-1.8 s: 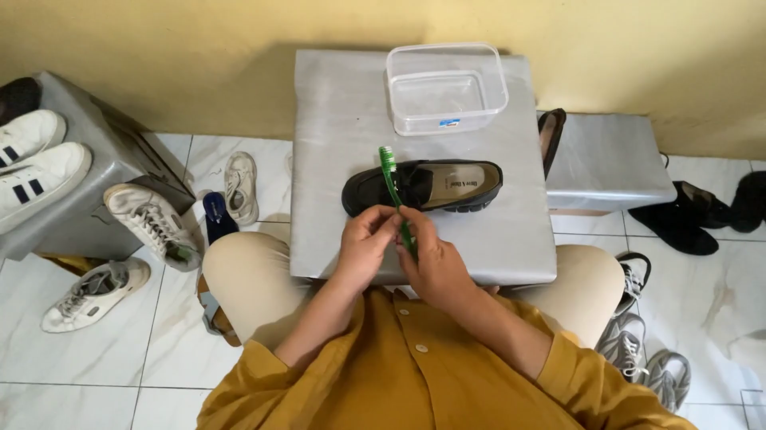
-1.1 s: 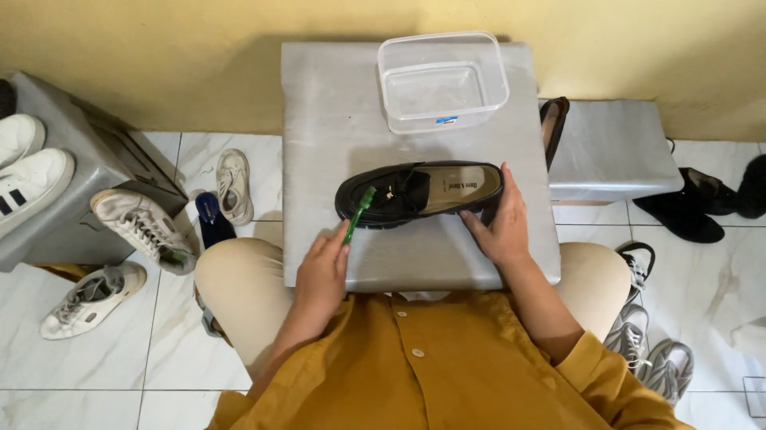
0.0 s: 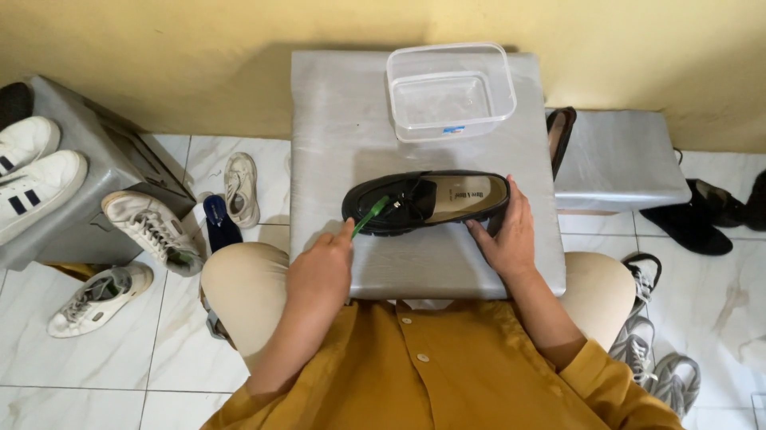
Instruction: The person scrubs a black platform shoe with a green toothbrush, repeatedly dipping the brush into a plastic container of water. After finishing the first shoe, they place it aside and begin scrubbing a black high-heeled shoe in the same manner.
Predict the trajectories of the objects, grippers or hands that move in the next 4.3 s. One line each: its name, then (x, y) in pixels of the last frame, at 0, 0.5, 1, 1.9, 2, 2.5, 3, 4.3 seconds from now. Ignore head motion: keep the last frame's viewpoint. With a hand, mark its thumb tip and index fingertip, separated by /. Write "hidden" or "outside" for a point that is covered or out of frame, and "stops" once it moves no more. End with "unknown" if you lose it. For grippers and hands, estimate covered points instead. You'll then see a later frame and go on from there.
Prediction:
green toothbrush: (363, 222) (348, 224) (377, 220) (375, 199) (373, 201) (358, 190) (352, 186) (362, 157)
black platform loafer: (426, 201) (426, 201) (426, 194) (425, 178) (424, 177) (423, 177) (425, 178) (415, 190)
left hand: (345, 246)/(350, 222) (333, 249)/(336, 224) (358, 242)/(367, 216) (362, 220)/(364, 197) (360, 225)/(361, 202) (349, 212)/(350, 189) (345, 204)/(350, 186) (354, 175)/(353, 157)
right hand: (466, 223)/(512, 175) (468, 224)/(512, 177) (471, 223)/(512, 178) (472, 224)/(504, 188) (472, 224)/(505, 189) (472, 225)/(505, 190) (468, 227)/(502, 185) (447, 264)/(476, 198)

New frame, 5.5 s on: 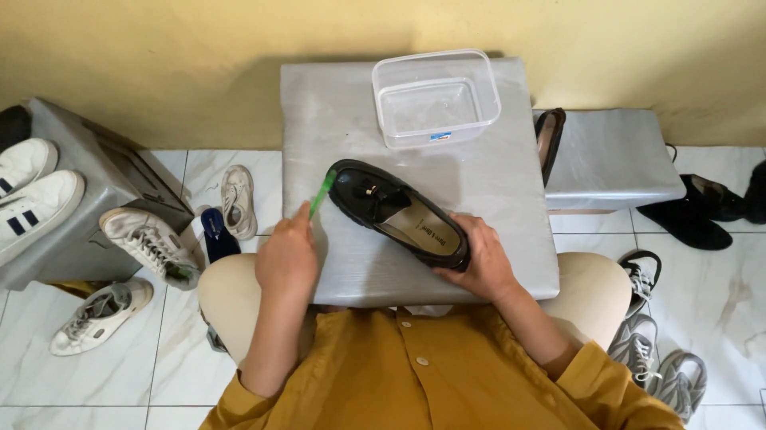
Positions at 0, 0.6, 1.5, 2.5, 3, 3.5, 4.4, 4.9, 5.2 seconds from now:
green toothbrush: (316, 203) (324, 204) (342, 211) (377, 215) (368, 222) (377, 228) (337, 201) (350, 205) (401, 227)
black platform loafer: (399, 213) (398, 213) (403, 211) (418, 209) stops
left hand: (308, 226)/(307, 209) (314, 225)/(319, 208) (334, 235)/(334, 211) (362, 239)/(366, 212) (354, 243)/(360, 219) (364, 248)/(370, 224) (328, 226)/(330, 200) (342, 229)/(346, 204) (385, 249)/(393, 223)
right hand: (434, 274)/(451, 218) (434, 277)/(450, 220) (434, 265)/(454, 214) (480, 236)/(476, 237) (486, 232)/(476, 235) (483, 231)/(472, 233) (479, 233)/(475, 236) stops

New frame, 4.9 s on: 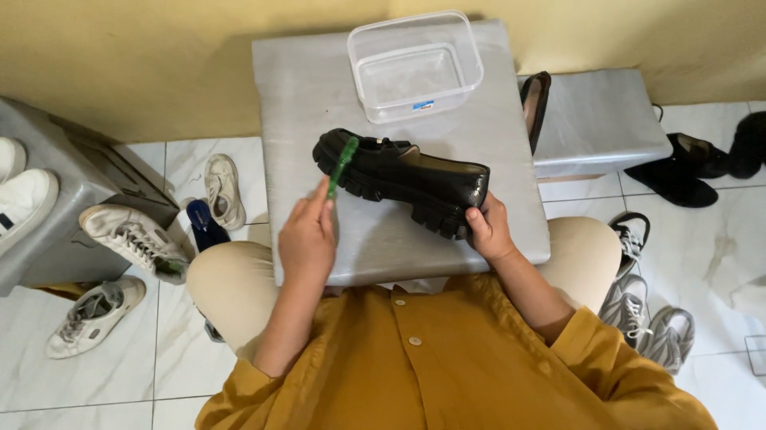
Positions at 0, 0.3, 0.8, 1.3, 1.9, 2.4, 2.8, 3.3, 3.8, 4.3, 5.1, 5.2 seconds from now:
green toothbrush: (335, 178) (389, 197) (344, 188) (308, 184) (311, 190) (326, 195) (302, 173) (303, 188) (297, 166) (294, 138) (289, 145) (299, 146)
black platform loafer: (402, 178) (403, 179) (399, 185) (387, 193) (387, 191) (388, 192) (391, 192) (386, 191) (378, 181) (382, 151) (374, 168) (374, 168)
left hand: (329, 203)/(330, 178) (374, 221)/(380, 193) (335, 215)/(336, 187) (302, 212)/(300, 187) (304, 215)/(304, 193) (318, 222)/(320, 197) (296, 203)/(293, 177) (296, 214)/(294, 190) (288, 182)/(294, 169) (285, 156)/(291, 138) (279, 167)/(280, 142) (285, 171)/(288, 141)
right hand: (466, 201)/(463, 204) (465, 204)/(464, 205) (458, 210)/(460, 203) (443, 231)/(453, 175) (442, 231)/(451, 179) (440, 232)/(452, 180) (442, 231)/(452, 179) (441, 227)/(452, 174) (442, 208)/(445, 148) (431, 173)/(439, 142) (422, 194)/(421, 195) (421, 193)/(420, 191)

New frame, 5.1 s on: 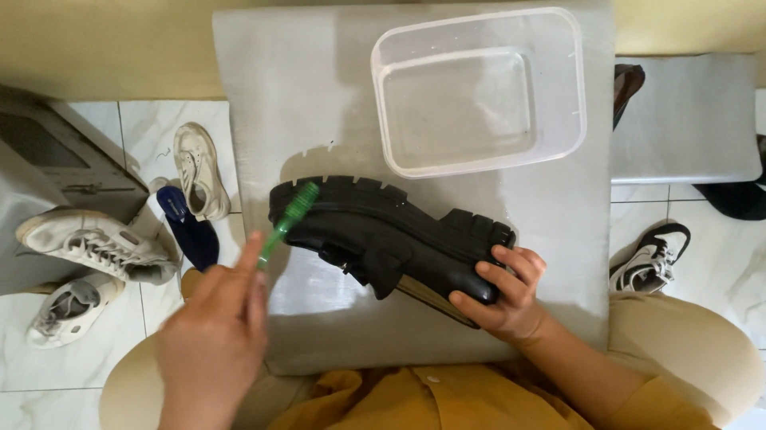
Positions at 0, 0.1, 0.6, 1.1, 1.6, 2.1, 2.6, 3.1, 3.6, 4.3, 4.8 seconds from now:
green toothbrush: (274, 239) (288, 243) (373, 297) (387, 302) (351, 284) (237, 229) (416, 277) (571, 281) (575, 281) (558, 254) (589, 253)
black platform loafer: (393, 242) (393, 244) (391, 241) (387, 240) (386, 245) (420, 295) (740, 324) (764, 181) (697, 133) (674, 140) (674, 140)
black pointed high-heeled shoe: (626, 91) (626, 91) (626, 91) (626, 91) (626, 91) (626, 91) (626, 91) (626, 91) (626, 91) (595, 129) (715, 139)
left hand: (260, 277)/(259, 239) (269, 285)/(271, 243) (337, 332)/(357, 291) (358, 315)/(375, 290) (330, 306)/(343, 279) (241, 261)/(236, 232) (396, 294)/(410, 272) (546, 288)/(570, 273) (549, 288)/(570, 273) (536, 271)/(551, 248) (565, 278)/(583, 251)
right hand: (455, 287)/(456, 299) (455, 288)/(456, 298) (450, 293)/(455, 298) (450, 283)/(452, 292) (454, 288)/(442, 294) (470, 343)/(492, 310) outside (760, 216)/outside (677, 162)/(720, 165) (565, 186)/(575, 155) (705, 145)/(702, 158)

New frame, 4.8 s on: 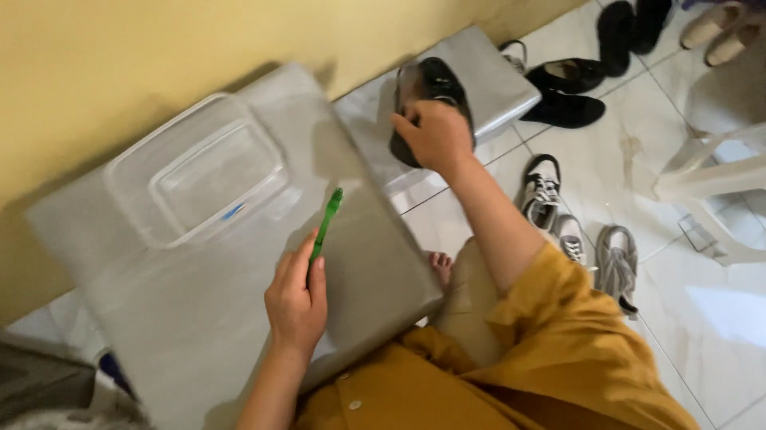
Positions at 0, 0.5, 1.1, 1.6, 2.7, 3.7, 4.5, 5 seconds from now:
green toothbrush: (322, 233) (127, 322) (153, 203) (167, 182) (189, 319) (143, 354) (170, 365) (140, 360)
black pointed high-heeled shoe: (410, 110) (299, 274) (229, 316) (245, 304) (258, 297) (268, 321) stops
left hand: (316, 259)/(317, 234) (129, 351)/(122, 316) (148, 231)/(120, 188) (160, 197)/(146, 196) (187, 353)/(184, 324) (131, 388)/(141, 361) (157, 395)/(169, 365) (127, 394)/(136, 366)
right hand: (391, 119)/(409, 126) (275, 324)/(266, 279) (280, 353)/(243, 297) (291, 323)/(261, 284) (291, 362)/(253, 303) (325, 259)/(324, 246) (315, 265)/(326, 270) (315, 264)/(325, 269)

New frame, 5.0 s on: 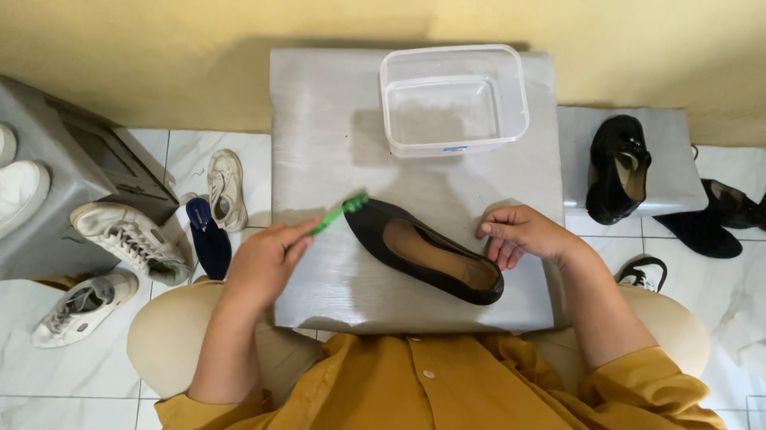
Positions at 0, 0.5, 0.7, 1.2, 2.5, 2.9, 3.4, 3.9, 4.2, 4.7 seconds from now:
green toothbrush: (327, 221) (352, 244) (338, 244) (340, 246) (394, 247) (362, 231) (398, 260) (383, 256) (386, 258) (403, 264)
black pointed high-heeled shoe: (424, 252) (424, 252) (424, 252) (425, 251) (433, 235) (433, 231) stops
left hand: (309, 241)/(319, 223) (336, 273)/(344, 247) (329, 271)/(331, 243) (339, 281)/(334, 247) (372, 275)/(383, 249) (348, 262)/(353, 232) (373, 287)/(387, 262) (363, 283)/(376, 256) (363, 288)/(375, 261) (375, 289)/(390, 266)
right hand: (481, 229)/(480, 238) (484, 226)/(480, 232) (486, 225)/(483, 226) (478, 311)/(496, 232) (456, 287)/(478, 222) (458, 278)/(475, 236) (460, 275)/(474, 242) (463, 271)/(473, 240) (466, 275)/(472, 242) (472, 272)/(478, 239)

